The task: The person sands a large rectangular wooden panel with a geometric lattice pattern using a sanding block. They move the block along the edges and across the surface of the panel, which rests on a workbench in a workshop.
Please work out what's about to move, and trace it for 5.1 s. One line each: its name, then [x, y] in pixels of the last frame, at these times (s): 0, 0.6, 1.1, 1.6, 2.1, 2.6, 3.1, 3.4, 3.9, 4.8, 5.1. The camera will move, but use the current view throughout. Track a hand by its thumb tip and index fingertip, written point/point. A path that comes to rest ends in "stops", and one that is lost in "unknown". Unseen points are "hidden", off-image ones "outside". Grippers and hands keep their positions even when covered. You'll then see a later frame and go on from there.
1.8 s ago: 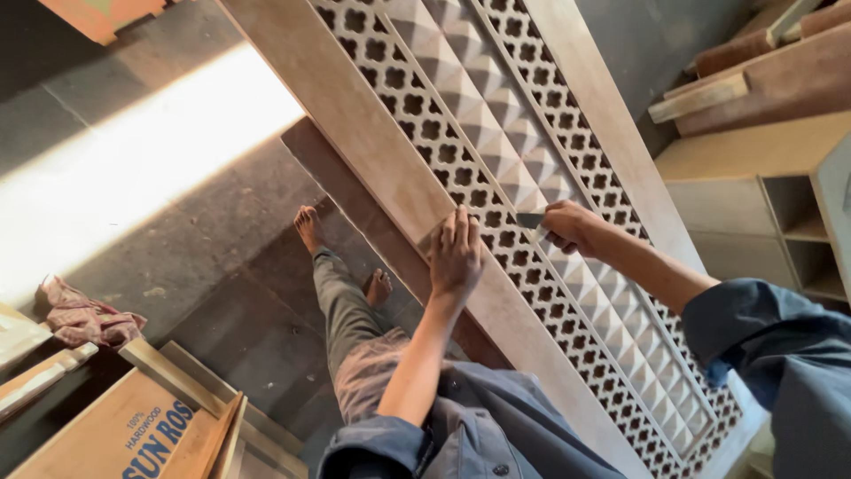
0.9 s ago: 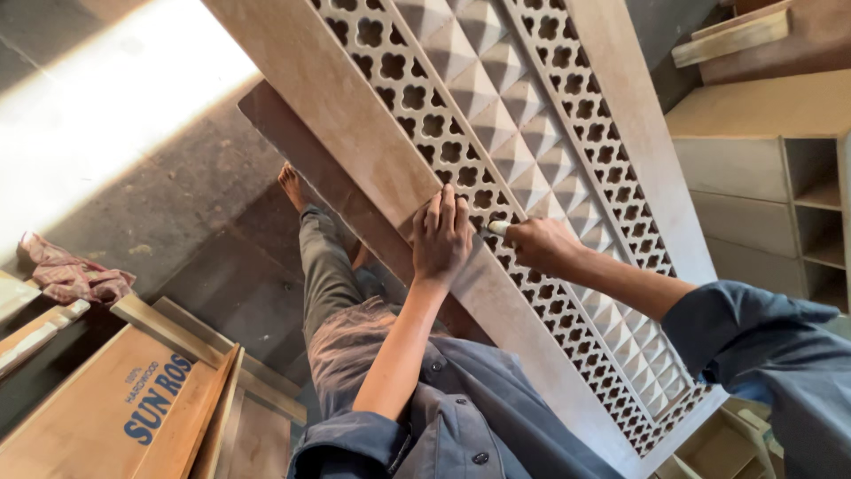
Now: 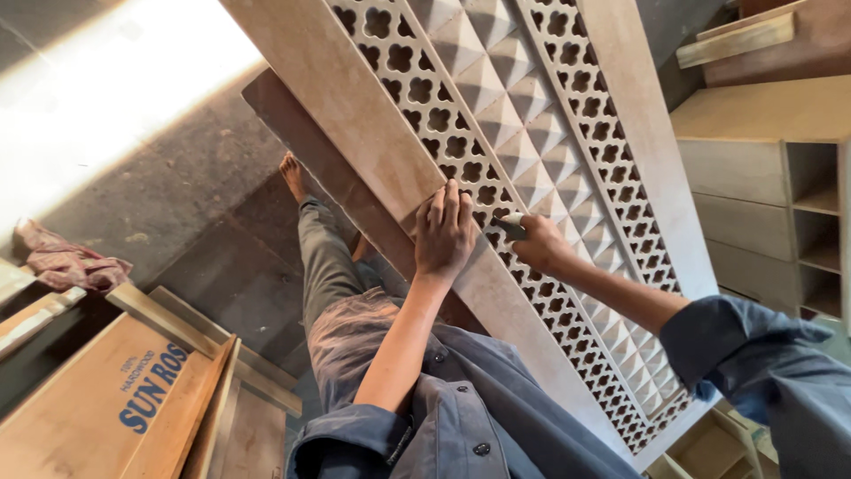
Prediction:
folded dark grey sandpaper: [509, 228] [509, 218] [505, 221] [489, 230] [487, 244] [485, 247] [492, 239] [482, 250] [490, 241] [464, 267] [471, 247]
left hand: [468, 212]/[461, 193] [469, 213]/[463, 193] [465, 212]/[458, 193] [468, 218]/[461, 196] [472, 196]/[480, 167] [473, 178]/[479, 142] [483, 170]/[487, 134] [482, 169]/[487, 134] [477, 168]/[482, 133] [476, 248]/[468, 263] [477, 226]/[464, 246]
right hand: [522, 246]/[511, 239] [535, 231]/[525, 235] [509, 232]/[501, 226] [494, 229]/[492, 228] [488, 248]/[490, 251] [489, 248]/[488, 248] [498, 247]/[497, 245] [484, 255]/[486, 255] [507, 257]/[495, 252] [465, 277]/[485, 249] [471, 260]/[481, 239]

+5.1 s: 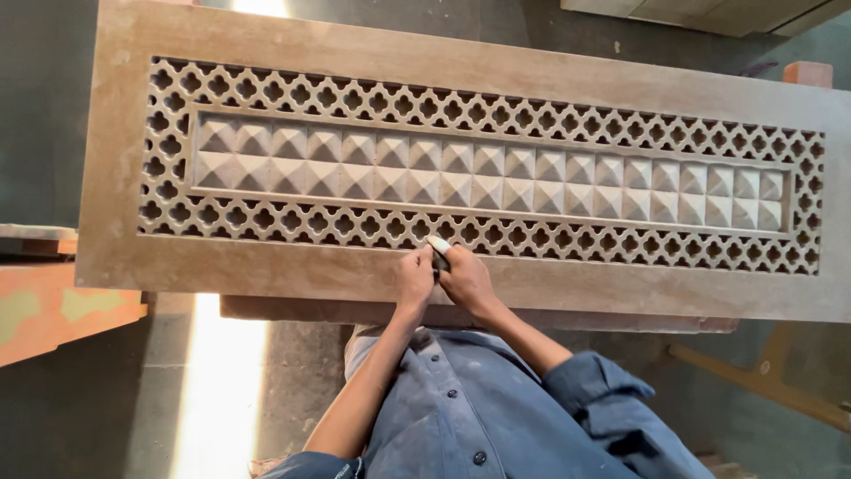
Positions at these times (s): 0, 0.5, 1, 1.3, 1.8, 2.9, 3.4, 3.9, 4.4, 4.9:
folded dark grey sandpaper: [436, 259] [431, 238] [437, 233] [453, 251] [432, 228] [448, 201] [428, 192] [430, 181] [434, 175] [442, 149]
left hand: [427, 243]/[435, 261] [399, 231]/[388, 220] [397, 236]/[391, 217] [393, 235]/[385, 213] [396, 236]/[384, 211] [403, 230]/[388, 207] [415, 227]/[389, 212] [410, 213]/[385, 205] [414, 210]/[386, 201] [416, 208]/[393, 205]
right hand: [441, 269]/[438, 248] [440, 252]/[442, 250] [442, 246]/[443, 246] [453, 256]/[457, 251] [436, 238]/[436, 237] [459, 220]/[464, 216] [454, 197]/[449, 194] [451, 175]/[453, 168] [450, 166]/[451, 171] [456, 147]/[461, 150]

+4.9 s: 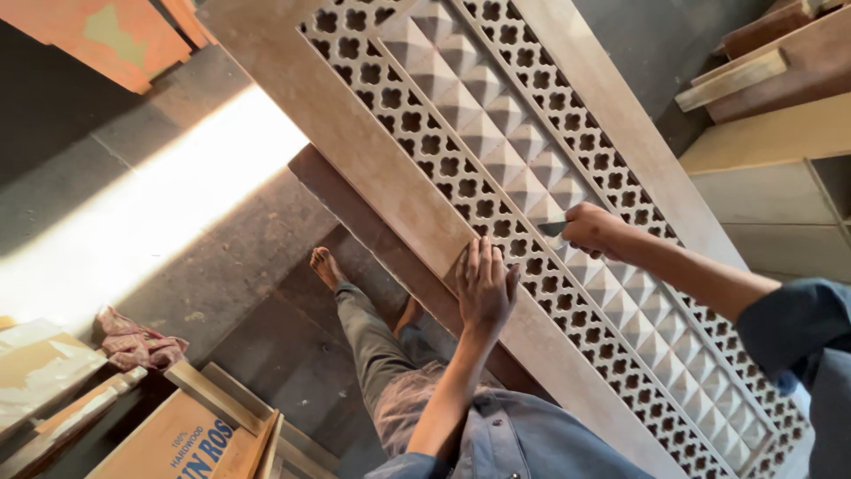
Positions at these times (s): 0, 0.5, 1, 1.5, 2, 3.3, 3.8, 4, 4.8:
folded dark grey sandpaper: [552, 229] [542, 271] [541, 270] [539, 278] [526, 278] [539, 288] [538, 278] [542, 273] [528, 284]
left hand: [518, 264]/[494, 246] [521, 265]/[496, 247] [516, 269]/[496, 251] [516, 268]/[498, 251] [514, 268]/[497, 251] [495, 243]/[492, 218] [502, 235]/[498, 202] stops
right hand: [567, 237]/[567, 241] [557, 283]/[549, 279] [553, 285]/[543, 278] [553, 287]/[546, 284] [548, 287]/[546, 289] [541, 294]/[541, 290] [537, 288]/[537, 284] [540, 284]/[533, 279] [527, 283]/[529, 286]

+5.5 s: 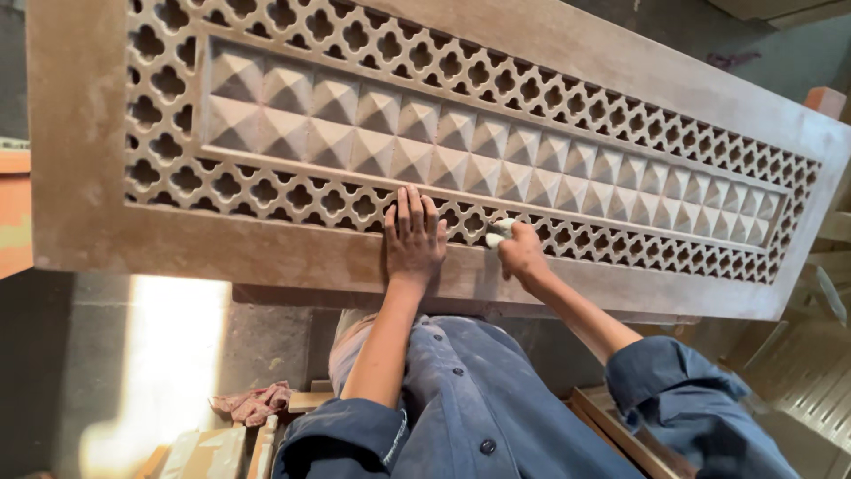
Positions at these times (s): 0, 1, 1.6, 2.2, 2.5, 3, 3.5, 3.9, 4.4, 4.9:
folded dark grey sandpaper: [499, 230] [522, 221] [490, 270] [482, 297] [462, 283] [460, 213] [446, 211] [452, 226] [458, 217] [477, 230]
left hand: [442, 223]/[422, 196] [432, 221]/[414, 194] [494, 245]/[490, 254] [503, 285]/[499, 280] [496, 287]/[480, 273] [459, 215]/[453, 214] [454, 215]/[447, 218] [437, 215]/[444, 212] [449, 216]/[453, 214] [479, 236]/[471, 238]
right hand: [498, 240]/[494, 239] [513, 226]/[513, 207] [495, 269]/[500, 244] [505, 269]/[499, 246] [495, 266]/[488, 246] [532, 245]/[531, 230] [537, 249]/[541, 235] [529, 243]/[539, 229] stops

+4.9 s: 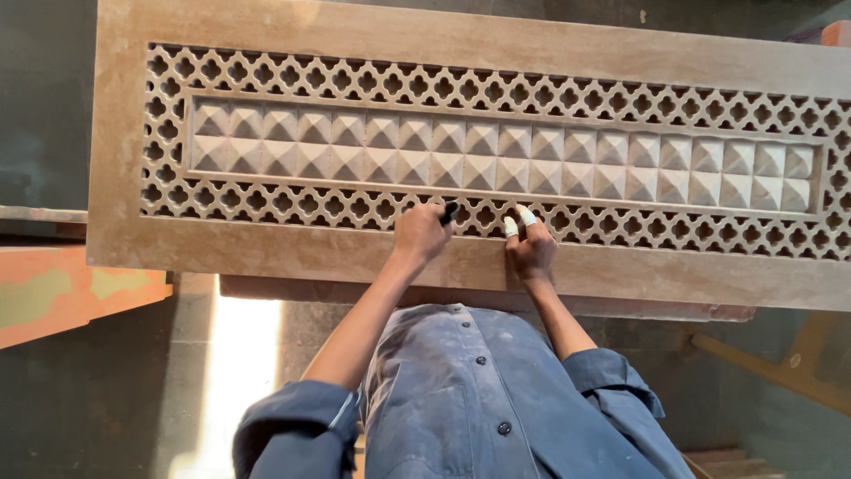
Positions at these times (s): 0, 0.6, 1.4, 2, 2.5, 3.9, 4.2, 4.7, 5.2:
folded dark grey sandpaper: [448, 213] [501, 251] [430, 211] [438, 208] [438, 218] [444, 216] [467, 219] [465, 212] [463, 209]
left hand: [450, 217]/[446, 223] [493, 266]/[478, 267] [438, 209]/[436, 208] [435, 211]/[431, 217] [432, 218]/[428, 214] [457, 217]/[448, 220] [449, 217]/[450, 214] [460, 211]/[456, 209] [455, 210]/[453, 211]

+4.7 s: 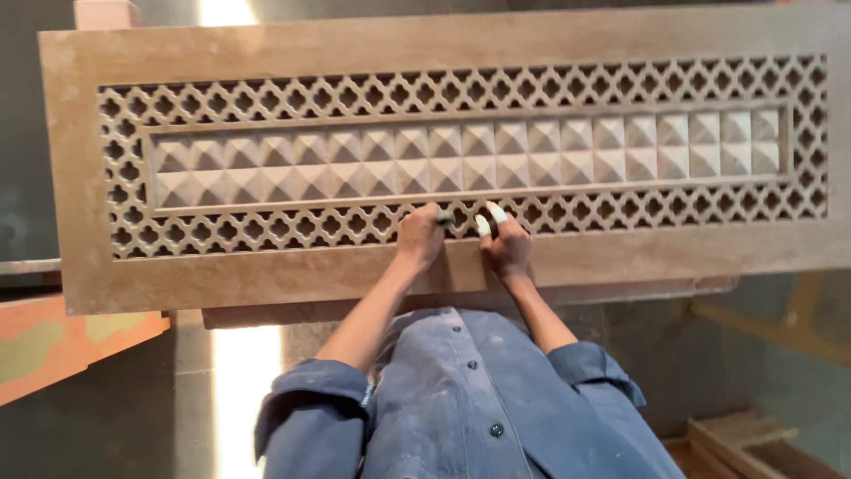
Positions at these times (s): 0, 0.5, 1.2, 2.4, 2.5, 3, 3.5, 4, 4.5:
folded dark grey sandpaper: [444, 218] [441, 216] [432, 208] [431, 213] [427, 219] [425, 207] [419, 247] [456, 252] [465, 252]
left hand: [438, 218]/[435, 217] [433, 217]/[432, 219] [429, 210]/[425, 206] [428, 214]/[426, 212] [426, 214]/[428, 210] [425, 206]/[430, 215] [437, 242]/[430, 250] [451, 260]/[445, 235] [447, 272]/[448, 233]
right hand: [481, 218]/[488, 204] [478, 220]/[488, 205] [473, 225]/[475, 209] [472, 232]/[471, 216] [473, 233]/[472, 219] [468, 234]/[468, 218] [467, 231]/[469, 215] [465, 245]/[452, 256] [467, 239]/[455, 233]

